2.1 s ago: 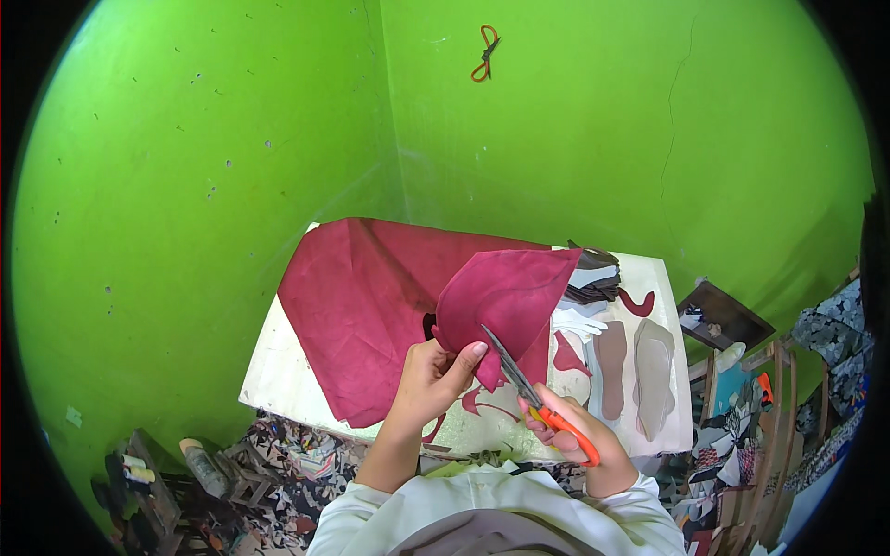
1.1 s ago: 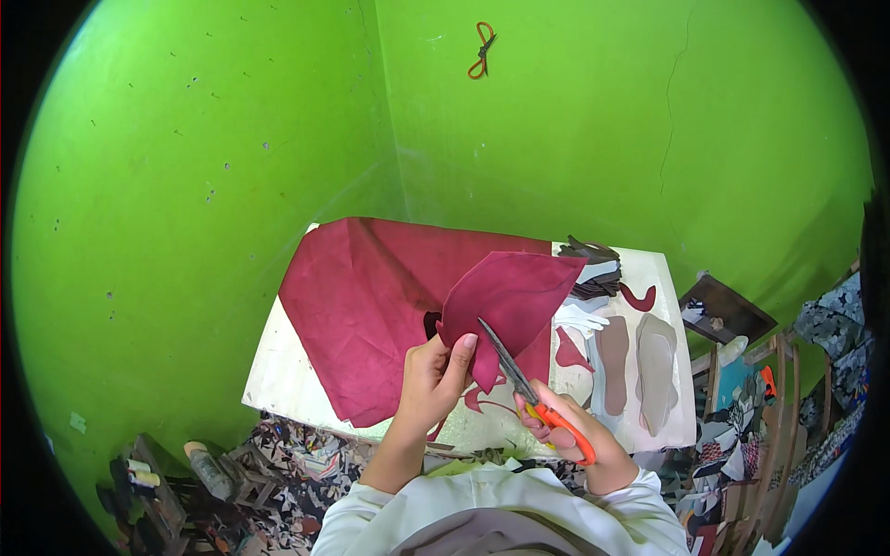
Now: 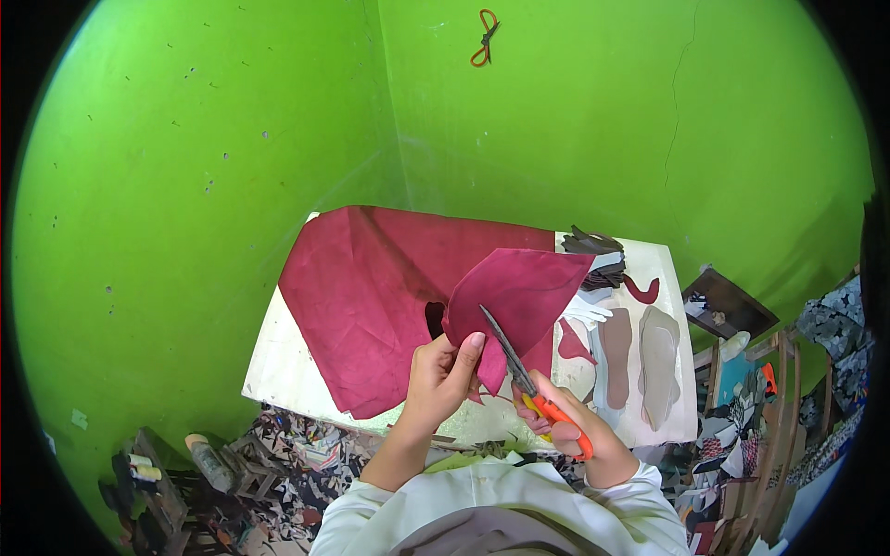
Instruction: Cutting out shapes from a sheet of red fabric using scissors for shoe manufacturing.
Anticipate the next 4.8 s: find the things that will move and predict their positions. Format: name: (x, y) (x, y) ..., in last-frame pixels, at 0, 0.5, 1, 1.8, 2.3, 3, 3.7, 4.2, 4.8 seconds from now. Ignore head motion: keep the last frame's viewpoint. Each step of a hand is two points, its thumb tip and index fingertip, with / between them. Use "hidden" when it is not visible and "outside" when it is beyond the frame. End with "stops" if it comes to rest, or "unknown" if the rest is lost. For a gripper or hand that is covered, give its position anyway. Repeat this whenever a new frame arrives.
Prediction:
orange-handled scissors: (531, 388) (535, 390) (539, 392) (541, 391) (539, 386) (545, 394) (553, 399) (552, 394) (551, 402)
small red fabric piece: (512, 303) (513, 304) (525, 312) (528, 313) (526, 310) (528, 306) (532, 306) (517, 306) (512, 310)
right hand: (532, 395)/(523, 406) (533, 400)/(527, 406) (535, 414)/(520, 400) (540, 407)/(526, 399) (538, 407)/(524, 389) (539, 416)/(523, 387) (536, 411)/(520, 386) (538, 391)/(520, 386) (541, 422)/(523, 391)

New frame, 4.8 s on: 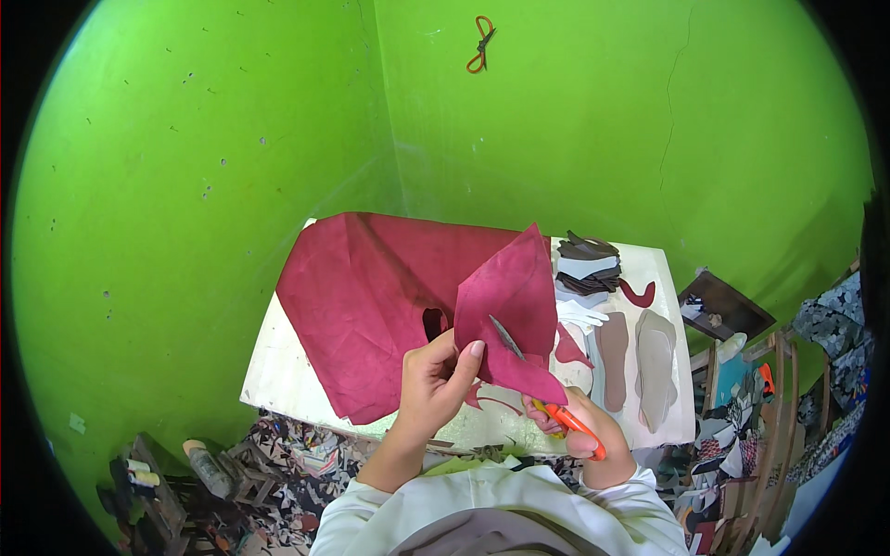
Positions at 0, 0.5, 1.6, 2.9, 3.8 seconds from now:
orange-handled scissors: (548, 404) (546, 399) (544, 399) (563, 392) (567, 407)
small red fabric piece: (509, 314) (511, 310) (523, 344) (542, 325) (545, 322)
left hand: (475, 341)/(484, 346) (485, 348)/(478, 325) (471, 359)/(494, 321) (496, 363)/(469, 296) (505, 369)/(474, 304)
right hand: (539, 424)/(520, 394) (536, 417)/(516, 398) (544, 432)/(533, 407) (591, 434)/(536, 403) (556, 406)/(557, 424)

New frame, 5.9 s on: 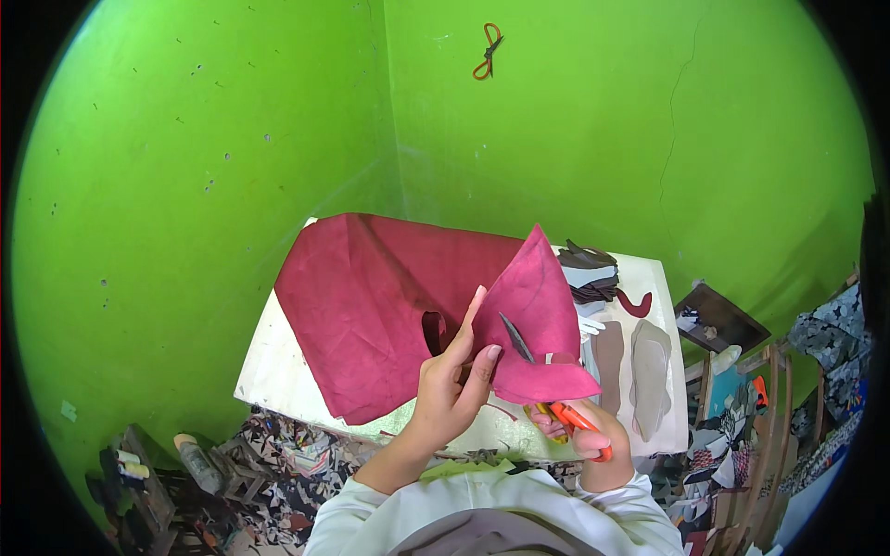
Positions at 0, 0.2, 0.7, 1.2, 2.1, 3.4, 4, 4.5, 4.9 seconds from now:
orange-handled scissors: (555, 403) (554, 403) (551, 408) (547, 410) (550, 410) (546, 414) (545, 414) (542, 416) (538, 408)
small red fabric piece: (534, 322) (531, 323) (521, 324) (520, 327) (524, 329) (513, 337) (511, 336) (508, 335) (502, 332)
left hand: (496, 353)/(477, 297) (497, 354)/(476, 299) (473, 337)/(467, 336) (474, 346)/(472, 340) (481, 351)/(482, 345) (471, 347)/(474, 353) (475, 351)/(478, 357) (476, 353)/(482, 357) (477, 352)/(485, 338)
right hand: (554, 411)/(539, 424) (555, 411)/(540, 419) (540, 423)/(522, 413) (542, 404)/(519, 416) (543, 414)/(524, 417) (533, 410)/(521, 417) (536, 430)/(516, 415) (533, 424)/(509, 409) (536, 410)/(505, 393)

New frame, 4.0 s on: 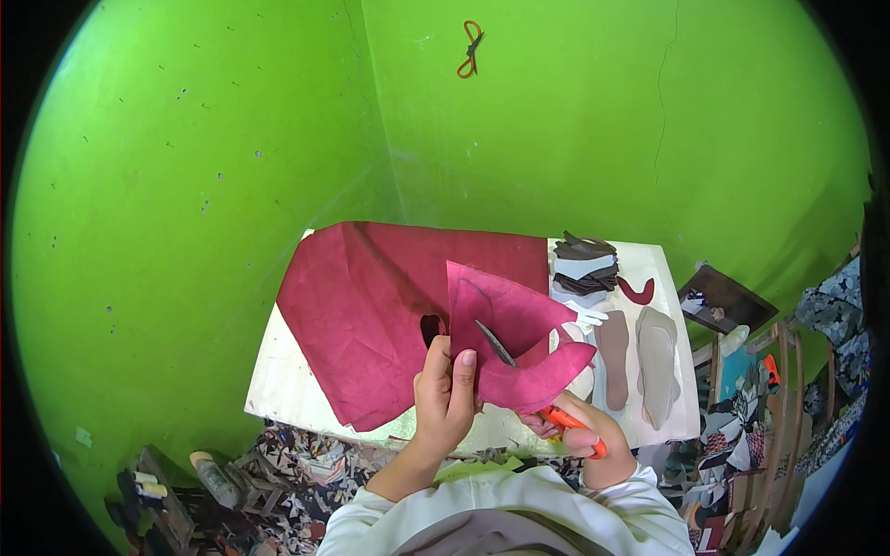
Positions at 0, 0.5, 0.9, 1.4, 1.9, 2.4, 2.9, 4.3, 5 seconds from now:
orange-handled scissors: (548, 410) (545, 411) (539, 404) (536, 407) (537, 405) (543, 412) (547, 416) (532, 384) (534, 385)
small red fabric piece: (503, 334) (500, 333) (494, 330) (492, 334) (497, 334) (505, 338) (510, 344) (507, 349) (508, 353)
left hand: (468, 352)/(472, 357) (469, 353)/(476, 356) (470, 352)/(478, 337) (475, 357)/(478, 327) (468, 347)/(470, 317) (479, 359)/(478, 325) (481, 361)/(488, 331) (488, 366)/(501, 345) (486, 364)/(501, 345)
right hand: (540, 426)/(519, 413) (536, 421)/(512, 406) (536, 407)/(506, 391) (536, 405)/(506, 400) (538, 402)/(516, 411) (545, 426)/(517, 415) (552, 408)/(521, 419) (537, 424)/(522, 415) (547, 430)/(523, 404)

